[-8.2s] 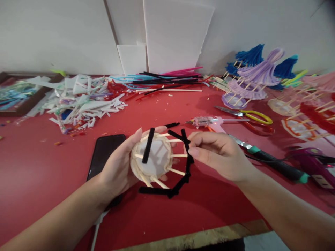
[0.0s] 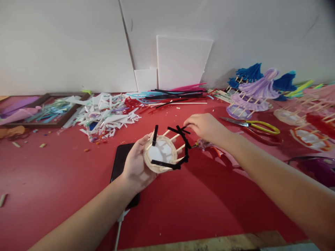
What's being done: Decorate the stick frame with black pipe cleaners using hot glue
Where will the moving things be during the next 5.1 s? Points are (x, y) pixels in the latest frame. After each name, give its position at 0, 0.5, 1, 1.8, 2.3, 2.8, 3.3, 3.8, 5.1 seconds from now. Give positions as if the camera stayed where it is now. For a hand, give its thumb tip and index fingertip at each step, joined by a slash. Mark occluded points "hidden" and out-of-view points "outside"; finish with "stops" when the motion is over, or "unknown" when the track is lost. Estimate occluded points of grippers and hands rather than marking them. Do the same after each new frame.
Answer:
round wooden stick frame: (164, 151) (164, 153) (169, 150) (182, 167) (176, 152) (180, 153) (180, 154) (180, 155) (181, 158)
short black pipe cleaner piece: hidden (195, 125) (193, 174) (210, 189) (215, 172) (222, 153) (198, 156) (196, 163) (200, 170)
left hand: (153, 137)/(162, 138) (154, 138)/(163, 139) (154, 137)/(168, 135) (164, 184)/(185, 151) (167, 178)/(171, 125) (173, 175)/(179, 138) (170, 165)/(181, 143) (171, 166)/(184, 147) (171, 169)/(184, 148)
right hand: (187, 124)/(182, 127) (201, 129)/(199, 129) (197, 178)/(191, 176) (207, 176)/(207, 182) unknown

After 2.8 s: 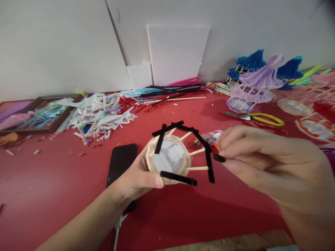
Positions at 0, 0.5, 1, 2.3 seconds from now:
short black pipe cleaner piece: (220, 158) (193, 161) (191, 169) (197, 176)
left hand: (166, 185)/(173, 140) (163, 173)/(176, 145) (164, 174)/(179, 150) (165, 177)/(179, 150)
right hand: (224, 160)/(225, 164) (203, 160)/(201, 164) (201, 163)/(198, 170) (207, 168)/(201, 180)

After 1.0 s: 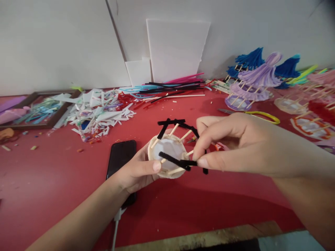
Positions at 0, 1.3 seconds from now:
short black pipe cleaner piece: (189, 163) (194, 170)
right hand: (199, 157)/(195, 164) (204, 162)/(198, 173)

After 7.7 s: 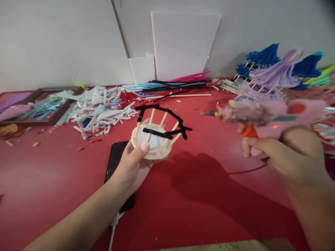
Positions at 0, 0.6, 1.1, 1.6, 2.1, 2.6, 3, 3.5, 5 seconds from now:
round wooden stick frame: (155, 137) (153, 144) (161, 152) (150, 139) (148, 137) (155, 141) (154, 145) (154, 147) (144, 132)
short black pipe cleaner piece: (187, 128) hidden hidden hidden hidden (186, 105) (172, 142) (172, 148) hidden
left hand: (149, 141)/(153, 125) (161, 173)/(138, 126) (167, 188)/(148, 127) (147, 160)/(140, 127) (148, 151)/(140, 123) (162, 161)/(146, 125) (166, 169)/(150, 131) (168, 169)/(150, 129) (137, 142)/(141, 123)

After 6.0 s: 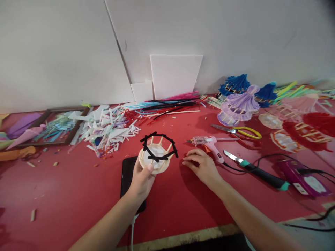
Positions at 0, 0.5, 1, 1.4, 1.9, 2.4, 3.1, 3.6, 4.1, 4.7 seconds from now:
round wooden stick frame: (156, 154) (154, 152) (156, 153) (156, 153) (155, 153) (156, 154) (159, 155) (160, 156) (164, 160) (162, 160)
left hand: (152, 163)/(151, 149) (151, 160)/(150, 143) (152, 162)/(151, 146) (152, 162)/(152, 147) (151, 160)/(151, 145) (149, 161)/(151, 144) (153, 165)/(155, 149) (154, 166)/(157, 149) (159, 171)/(162, 149) (156, 171)/(160, 148)
right hand: (183, 160)/(183, 161) (183, 157)/(182, 161) (184, 156)/(183, 159) (185, 155)/(185, 159) (221, 163)/(220, 162) (227, 164)/(226, 164) (201, 131)/(202, 139) (193, 157)/(185, 160) (166, 115)/(160, 114) (150, 118)/(139, 112)

